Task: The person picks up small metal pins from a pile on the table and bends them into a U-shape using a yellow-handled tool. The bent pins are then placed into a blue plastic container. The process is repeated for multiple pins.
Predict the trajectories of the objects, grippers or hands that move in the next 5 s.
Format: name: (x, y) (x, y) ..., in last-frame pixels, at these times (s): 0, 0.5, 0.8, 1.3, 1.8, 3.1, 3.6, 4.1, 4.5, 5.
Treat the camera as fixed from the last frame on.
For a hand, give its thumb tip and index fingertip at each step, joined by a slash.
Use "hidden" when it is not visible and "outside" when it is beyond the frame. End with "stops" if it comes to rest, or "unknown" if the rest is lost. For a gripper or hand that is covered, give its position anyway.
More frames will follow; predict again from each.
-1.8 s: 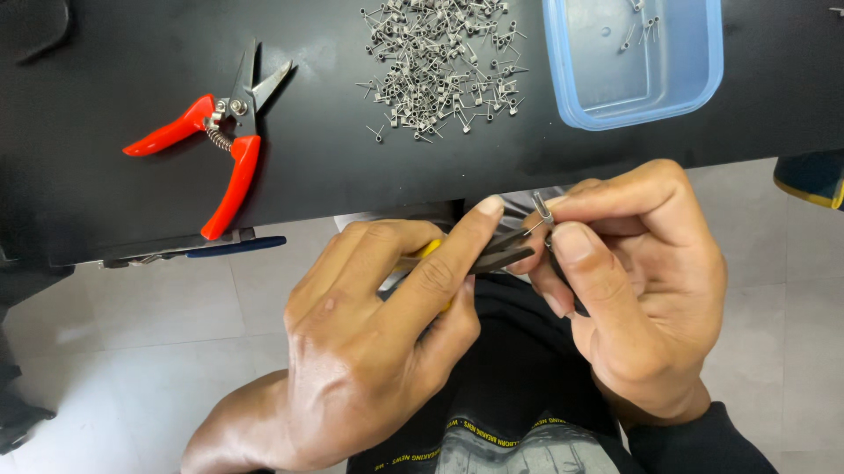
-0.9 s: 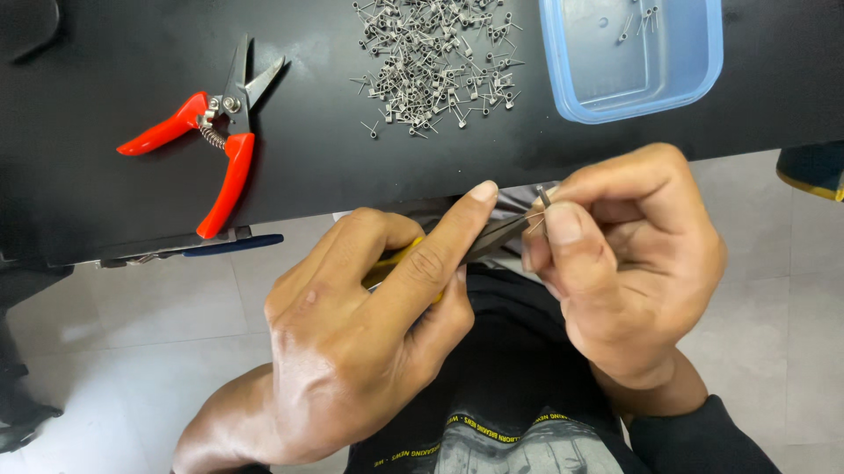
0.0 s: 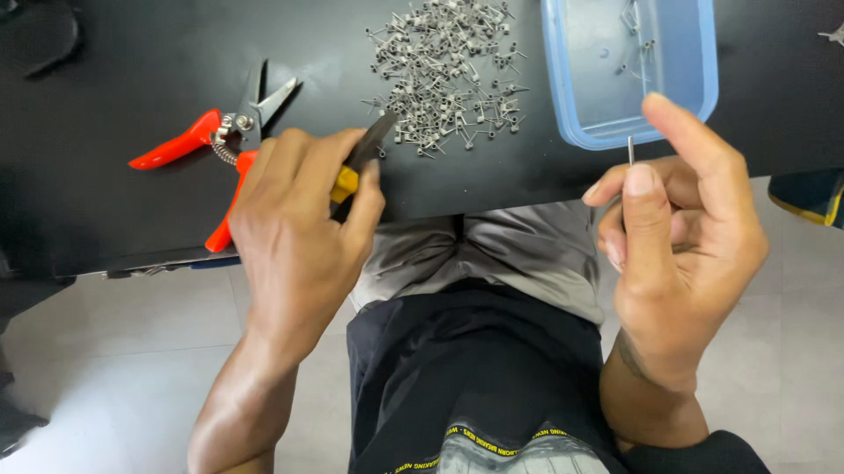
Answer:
yellow-handled pliers: (346, 180) (361, 228) (363, 249) (380, 263) (433, 261) (440, 288) (456, 291) (443, 285) (445, 285) (366, 170)
black-handled metal rod tool: (636, 191) (480, 259) (490, 273) (507, 286) (564, 248) (561, 272) (561, 284) (563, 273) (575, 274) (667, 193)
small coiled metal pin: (586, 144) (620, 54) stops
small coiled metal pin: hidden (437, 222) (446, 234) (467, 250) (505, 201) (543, 229) (544, 242) (545, 237) (556, 242) hidden
left hand: (367, 159)/(364, 145) (422, 219)/(420, 219) (425, 235)/(424, 230) (447, 252)/(441, 250) (449, 249)/(470, 193) (454, 268)/(482, 226) (472, 271)/(501, 231) (459, 266)/(492, 222) (449, 262)/(489, 224) (389, 154)/(383, 141)
right hand: (642, 164)/(650, 111) (461, 231)/(458, 231) (467, 240)/(463, 231) (487, 255)/(462, 227) (521, 212)/(532, 201) (575, 242)/(556, 231) (566, 247)/(565, 247) (567, 229)/(562, 232) (576, 236)/(581, 241) (669, 162)/(693, 90)

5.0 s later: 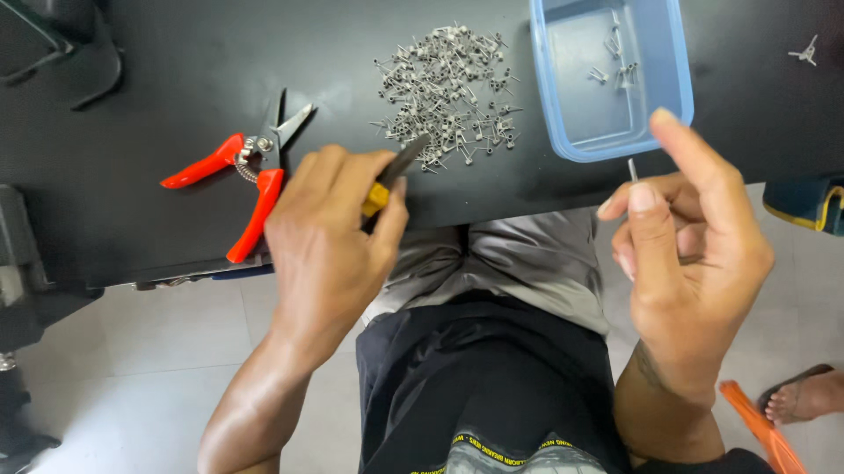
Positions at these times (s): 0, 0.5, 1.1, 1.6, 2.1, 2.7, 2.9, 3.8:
yellow-handled pliers: (377, 194) (377, 166) (377, 196) (375, 226) (410, 264) (444, 281) (452, 294) (451, 297)
black-handled metal rod tool: (644, 211) (504, 234) (502, 253) (502, 253) (535, 274) (569, 260) (572, 269) (566, 277)
small coiled metal pin: hidden hidden hidden (435, 189) (492, 238) (519, 228) (528, 237) (552, 242)
left hand: (397, 180)/(392, 168) (391, 146)/(380, 145) (410, 171)/(405, 162) (429, 190)/(422, 184) (483, 247)/(473, 231) (466, 271)/(483, 219) (468, 282)/(486, 233) (463, 284)/(490, 244)
right hand: (641, 183)/(660, 122) (490, 210)/(463, 180) (488, 220)/(449, 176) (485, 216)/(436, 192) (511, 243)/(483, 233) (531, 236)/(539, 220) (540, 247)/(553, 233) (578, 259)/(565, 243)

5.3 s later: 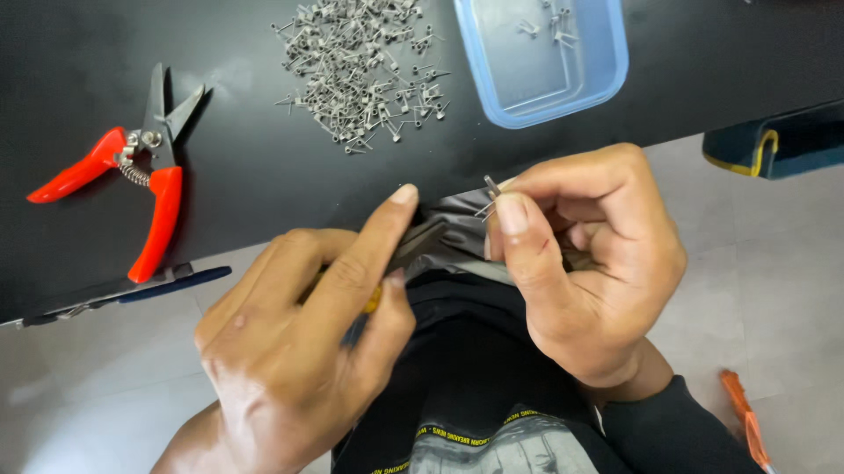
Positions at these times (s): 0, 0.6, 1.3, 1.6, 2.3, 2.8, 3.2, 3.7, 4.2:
yellow-handled pliers: (369, 274) (338, 174) (353, 237) (375, 248) (387, 283) (376, 269) (394, 268) (384, 274) (393, 266)
black-handled metal rod tool: (514, 230) (496, 194) (514, 199) (515, 218) (524, 259) (509, 232) (505, 242) (512, 243) (525, 223)
small coiled metal pin: (492, 201) (551, 56) stops
small coiled metal pin: hidden hidden (460, 165) (463, 173) (498, 224) (492, 188) (486, 203) (494, 212) (503, 200)
left hand: (371, 244)/(402, 196) (338, 168)/(342, 152) (399, 216)/(385, 158) (397, 228)/(410, 168) (405, 256)/(432, 209) (393, 247)/(411, 197) (404, 237)/(437, 192) (403, 244)/(430, 205) (403, 241)/(431, 189)
right hand: (512, 195)/(520, 198) (479, 174)/(461, 135) (464, 173)/(471, 153) (472, 178)/(485, 167) (515, 222)/(510, 223) (521, 204)/(515, 196) (504, 206)/(505, 205) (506, 193)/(496, 214) (520, 186)/(532, 191)

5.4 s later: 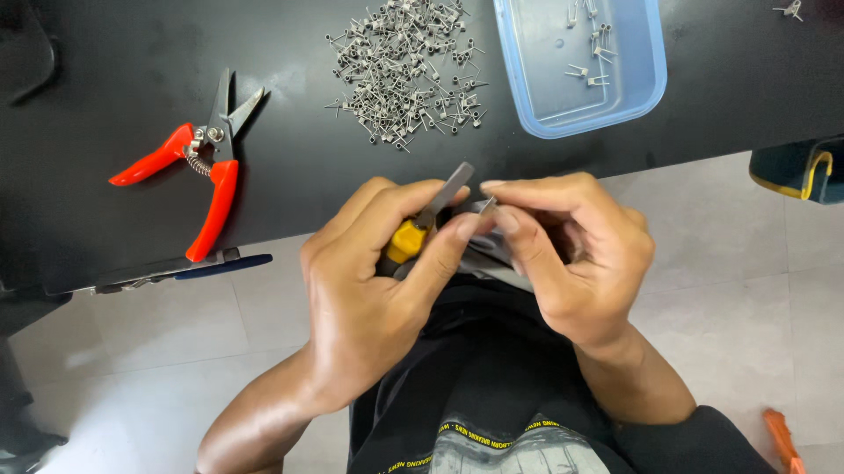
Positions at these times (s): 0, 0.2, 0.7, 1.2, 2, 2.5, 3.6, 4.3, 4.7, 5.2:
yellow-handled pliers: (409, 237) (422, 248) (433, 263) (449, 282) (428, 281) (428, 295) (356, 218) (369, 208) (383, 230) (414, 266)
black-handled metal rod tool: (543, 226) (555, 231) (569, 242) (584, 252) (540, 256) (537, 277) (592, 193) (480, 231) (522, 221) (535, 233)
small coiled metal pin: (488, 203) (499, 194) (518, 202) (544, 215) (529, 221) (524, 247) (578, 164) (545, 35) stops
small coiled metal pin: hidden hidden hidden hidden hidden hidden hidden (433, 185) (470, 188) (491, 199)
left hand: (466, 222)/(456, 184) (449, 229)/(460, 174) (449, 244)/(473, 195) (459, 258)/(489, 212) (442, 260)/(472, 223) (448, 266)/(476, 236) (381, 195)/(383, 153) (423, 188)/(416, 185) (428, 214)/(413, 181) (426, 243)/(445, 192)
right hand: (501, 210)/(500, 189) (508, 201)/(523, 185) (522, 209)/(538, 193) (555, 224)/(562, 210) (558, 237)/(551, 225) (545, 241)/(539, 252) (597, 167)/(595, 172) (461, 206)/(463, 204) (476, 194)/(474, 175) (503, 210)/(516, 198)

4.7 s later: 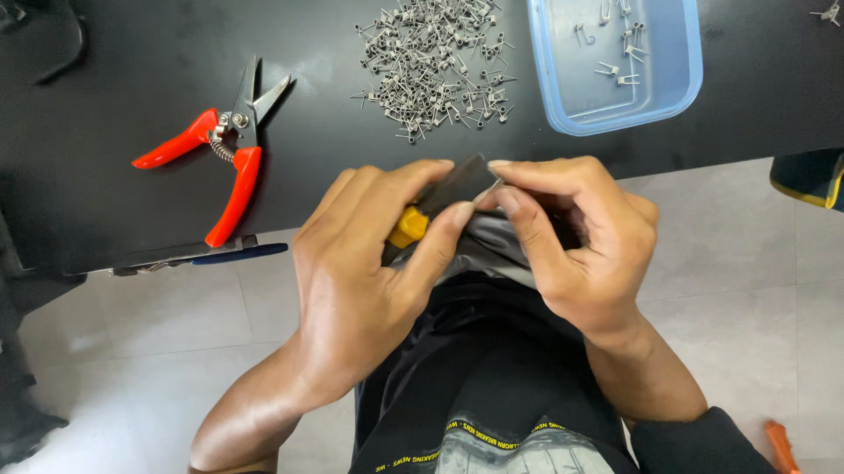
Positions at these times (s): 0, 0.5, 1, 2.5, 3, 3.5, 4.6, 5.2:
yellow-handled pliers: (411, 221) (441, 259) (436, 272) (443, 267) (434, 269) (384, 155) (426, 262) (428, 282)
black-handled metal rod tool: (551, 217) (566, 229) (564, 260) (568, 241) (591, 240) (549, 198) (557, 229) (559, 263)
small coiled metal pin: (498, 183) (521, 194) (536, 225) (551, 216) (573, 213) hidden hidden hidden
small coiled metal pin: hidden hidden hidden hidden hidden hidden (512, 196) (537, 231)
left hand: (458, 206)/(444, 173) (451, 237)/(477, 185) (457, 250)/(489, 209) (457, 240)/(491, 199) (440, 243)/(476, 204) (398, 136)/(389, 135) (443, 243)/(460, 187) (452, 255)/(478, 213)
right hand: (505, 189)/(503, 170) (534, 205)/(547, 194) (556, 222)/(554, 227) (572, 206)/(573, 206) (600, 212)/(598, 211) (539, 178)/(524, 135) (524, 209)/(538, 192) (558, 223)/(545, 234)

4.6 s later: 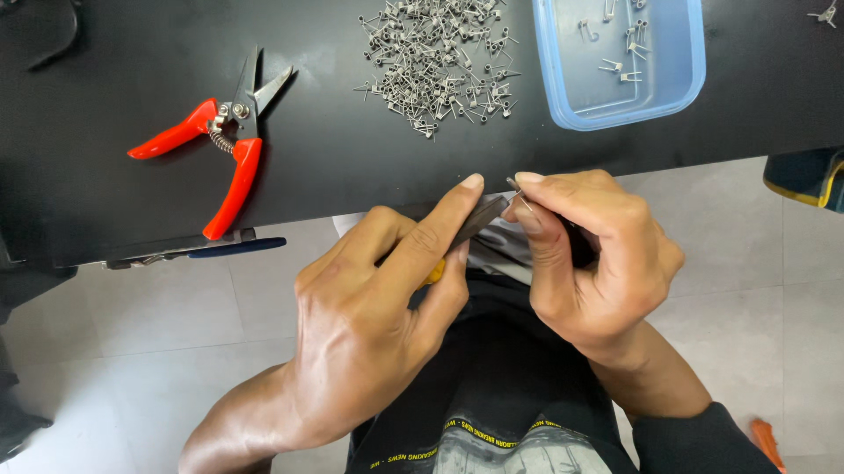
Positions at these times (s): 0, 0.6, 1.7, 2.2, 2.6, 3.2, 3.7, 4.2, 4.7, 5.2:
yellow-handled pliers: (433, 259) (435, 279) (465, 261) (459, 266) (452, 262) (397, 172) (399, 202) (424, 237) (447, 257) (445, 265)
black-handled metal rod tool: (564, 228) (567, 262) (576, 250) (586, 255) (598, 244) (639, 174) (506, 231) (569, 214) (577, 230) (573, 250)
small coiled metal pin: (520, 195) (545, 230) (566, 208) (571, 224) (562, 208) hidden hidden hidden hidden hidden
small coiled metal pin: hidden hidden hidden hidden hidden hidden hidden (521, 184) (530, 190) (547, 217)
left hand: (449, 241)/(469, 185) (457, 253)/(487, 212) (477, 235)/(518, 190) (449, 236)/(510, 206) (453, 232)/(500, 192) (422, 150)/(410, 143) (439, 165)/(431, 160) (469, 219)/(463, 169) (465, 240)/(484, 184) (480, 244)/(502, 204)
right hand: (532, 208)/(546, 192) (566, 223)/(552, 233) (594, 216)/(590, 213) (588, 209)/(567, 232) (575, 214)/(586, 205) (643, 147)/(652, 86) (495, 192)/(451, 170) (527, 187)/(526, 173) (545, 205)/(560, 188) (569, 214)/(568, 223)

